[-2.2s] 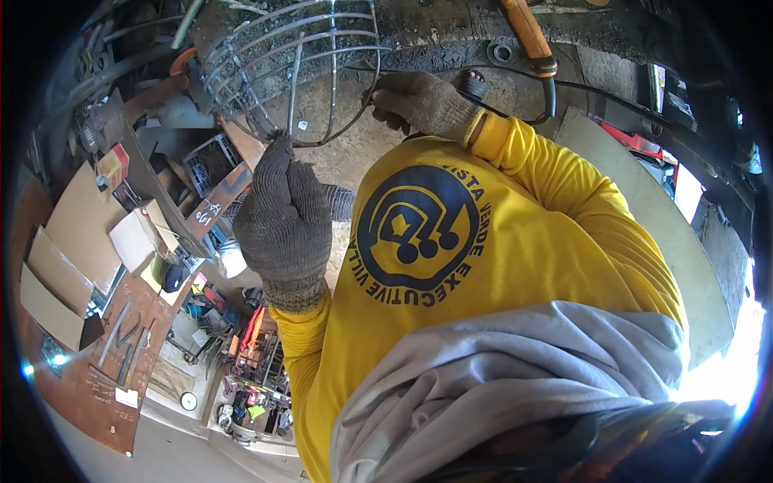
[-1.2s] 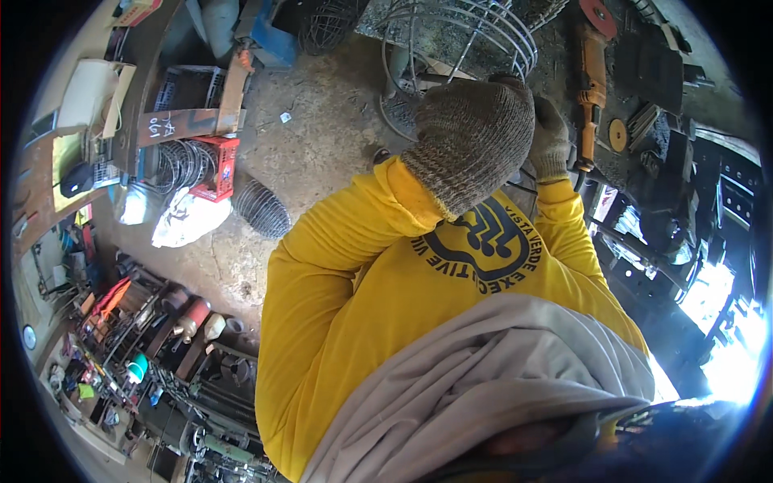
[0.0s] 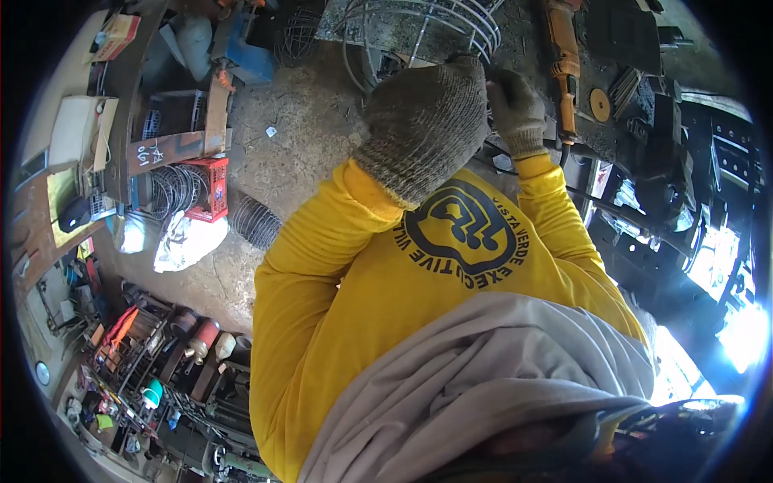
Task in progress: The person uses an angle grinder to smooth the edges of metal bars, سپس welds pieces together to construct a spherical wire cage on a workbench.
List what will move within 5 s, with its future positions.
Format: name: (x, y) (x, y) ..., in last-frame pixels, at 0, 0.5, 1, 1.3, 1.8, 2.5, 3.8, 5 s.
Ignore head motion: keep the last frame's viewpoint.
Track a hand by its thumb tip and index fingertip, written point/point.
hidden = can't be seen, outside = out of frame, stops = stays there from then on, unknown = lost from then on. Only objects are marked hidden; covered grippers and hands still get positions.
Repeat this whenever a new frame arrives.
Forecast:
curved wire cage: (420, 34) (458, 32) (455, 38) (449, 44) stops
short straight metal rod: hidden (433, 32) (455, 47) (448, 46) (445, 52) (443, 51) (432, 53) (434, 42)
gray welding electrode holder: hidden hidden hidden hidden hidden hidden (634, 214) (662, 187)
left hand: (470, 99)/(460, 83) (451, 91)/(452, 72) (429, 89)/(436, 60) (423, 99)/(430, 68) (430, 90)/(423, 61) (426, 90)/(421, 63) (419, 83)/(407, 58) (455, 93)/(452, 67)
right hand: (492, 84)/(496, 78) (454, 108)/(455, 106) (470, 89)/(463, 89) (470, 98)/(471, 89) (469, 104)/(476, 82) (471, 104)/(476, 85) (630, 218)/(630, 224) (649, 203)/(651, 191)

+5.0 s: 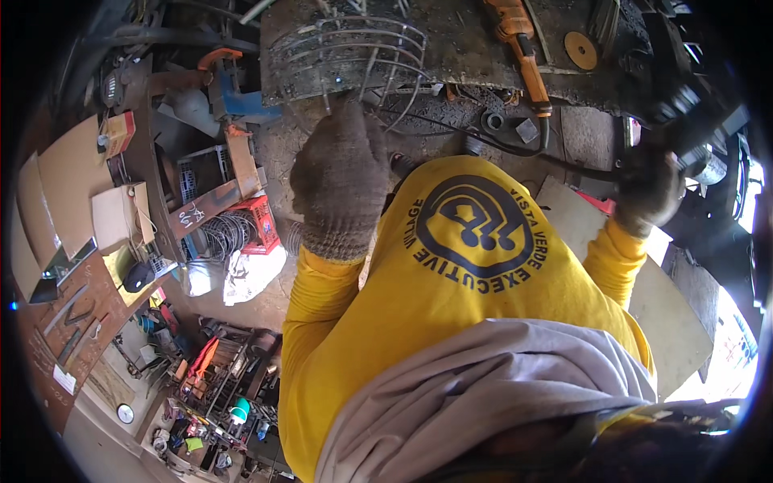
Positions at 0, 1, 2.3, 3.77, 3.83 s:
short straight metal rod: (324, 85) (353, 88) (345, 86) stops
gray welding electrode holder: (676, 127) (513, 74) (473, 93) (483, 101) (481, 101)
left hand: (370, 121)/(354, 97) (348, 127)/(333, 107) (338, 134)/(323, 117) (341, 136)/(331, 107) (340, 135)/(328, 107)
right hand: (664, 153)/(665, 135) (541, 108)/(497, 90) (502, 142)/(482, 109) (496, 147)/(487, 105) (496, 149)/(487, 103)

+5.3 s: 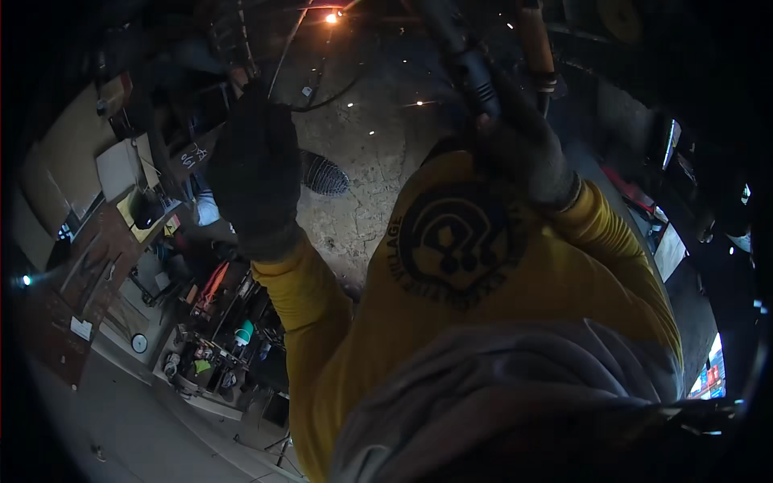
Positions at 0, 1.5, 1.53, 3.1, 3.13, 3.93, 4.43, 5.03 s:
gray welding electrode holder: (467, 66) (469, 67) (469, 67) (469, 69) (468, 68) (445, 68) (452, 73) (496, 44)
right hand: (479, 127)/(469, 77) (471, 135)/(470, 123) (471, 134)/(469, 116) (481, 128)/(466, 83) (477, 132)/(462, 88) (462, 125)/(459, 71) (462, 132)/(452, 78) (498, 105)/(487, 54)

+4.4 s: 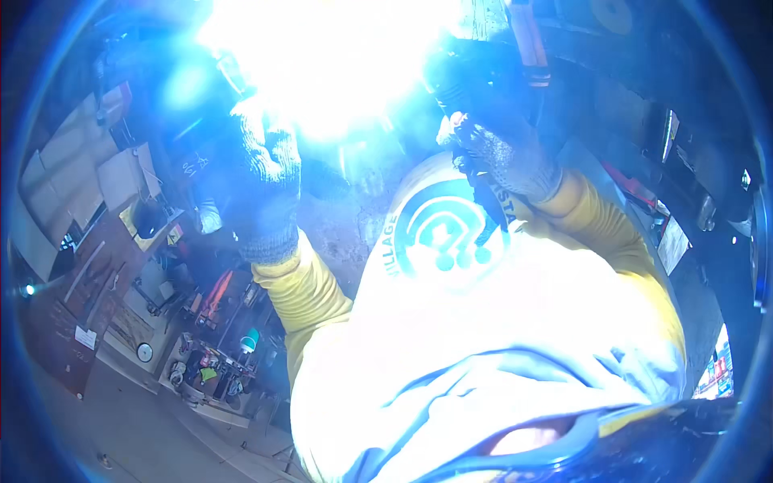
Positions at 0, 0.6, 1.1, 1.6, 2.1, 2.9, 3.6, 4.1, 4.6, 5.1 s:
curved wire cage: (296, 39) (296, 39) (296, 39) (296, 39) (296, 39) (317, 17) (325, 13) stops
short straight metal rod: (283, 53) (282, 50) (260, 72) (310, 50) (256, 95) (260, 20) (292, 5) (290, 5) (293, 6) (285, 8)
gray welding electrode holder: (444, 70) (486, 39) (484, 41) (264, 152) (252, 173) (222, 111) (226, 94) stops
left hand: (282, 102)/(264, 90) (274, 99)/(263, 78) (261, 122)/(247, 104) (356, 151)/(340, 123) (287, 174)/(296, 141) (263, 116)/(272, 91) (243, 111)/(274, 87) (249, 100)/(261, 80) (248, 105)/(263, 87) (240, 101)/(262, 94)
right hand: (456, 129)/(445, 75) (491, 99)/(479, 50) (485, 112)/(488, 50) (352, 215)/(332, 128) (517, 59)/(526, 19) (418, 4)/(379, 11) (421, 24)/(397, 36) (411, 24)/(387, 35) (414, 22)/(391, 43) (415, 19)/(388, 28)

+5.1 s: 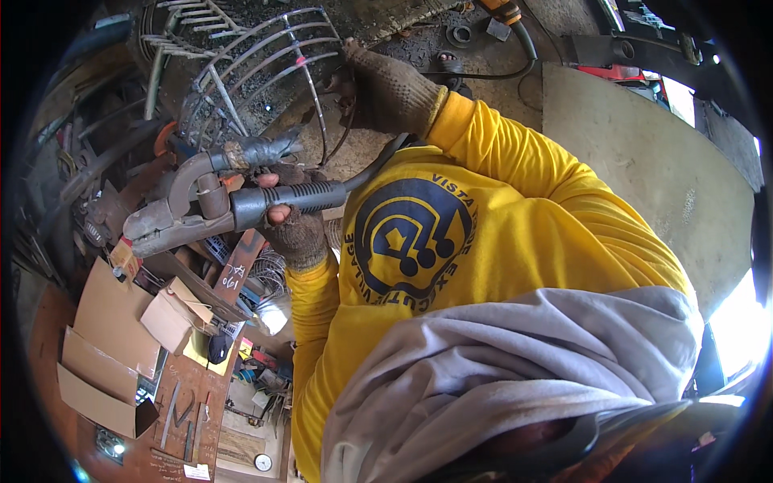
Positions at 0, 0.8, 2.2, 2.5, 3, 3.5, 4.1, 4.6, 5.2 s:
curved wire cage: (268, 80) (276, 85) (268, 77) (268, 78) (268, 78) (272, 78) (272, 83) (277, 88) (250, 112)
short straight metal rod: (228, 103) (238, 104) (226, 96) (226, 97) (218, 103) (221, 99) (205, 125) (230, 122) (299, 100)
gray welding electrode holder: (225, 209) (234, 214) (226, 201) (225, 199) (217, 204) (220, 206) (214, 223) (228, 236) (279, 200)
left hand: (241, 207)/(258, 190) (275, 222)/(279, 186) (239, 197)/(259, 181) (258, 192)/(270, 180) (272, 193)/(259, 171) (258, 196)/(258, 174) (245, 215)/(247, 199) (239, 231)/(251, 208) (332, 201)/(305, 175)
right hand: (349, 43)/(332, 65) (377, 52)/(352, 69) (346, 46)/outside (364, 50)/outside (354, 69)/(355, 80) (341, 53)/(329, 77) (343, 121)/(328, 123) (351, 149)/(341, 138) (327, 125)/(312, 112)

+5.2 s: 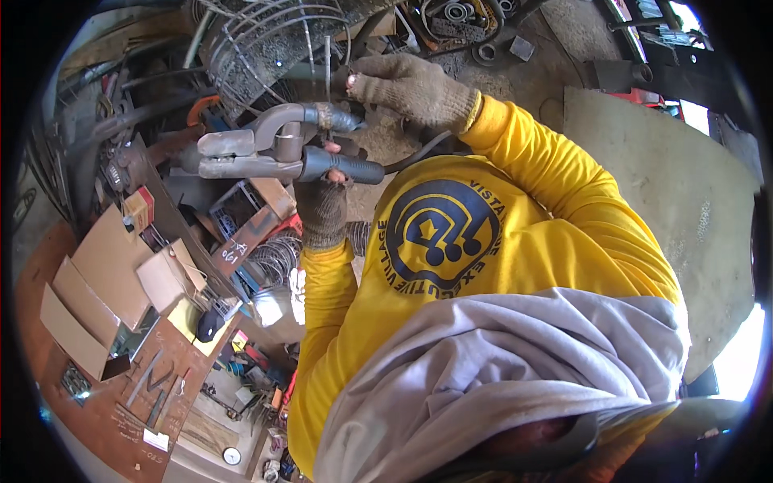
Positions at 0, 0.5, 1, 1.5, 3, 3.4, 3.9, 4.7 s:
curved wire cage: (278, 46) (481, 38) stops
short straight metal rod: (327, 72) (360, 50) (395, 31) (433, 13) (517, 59) (500, 59) (485, 61) (479, 62)
gray welding electrode holder: (290, 161) (302, 178) (256, 149) (264, 125) (407, 30) (390, 35) (391, 44) (384, 47)
left hand: (340, 169)/(320, 145) (347, 190)/(326, 165) (305, 146)/(287, 135) (309, 144)/(280, 120) (393, 38)/(444, 51) (380, 40)/(431, 48) (375, 51)/(412, 54) (368, 47)/(409, 49)
right hand: (345, 85)/(336, 81) (416, 19)/(400, 26) (446, 33)/(435, 34) (459, 65)/(461, 53) (539, 126)/(543, 94) (526, 130)/(529, 99) (512, 130)/(516, 99) (506, 133)/(509, 103)

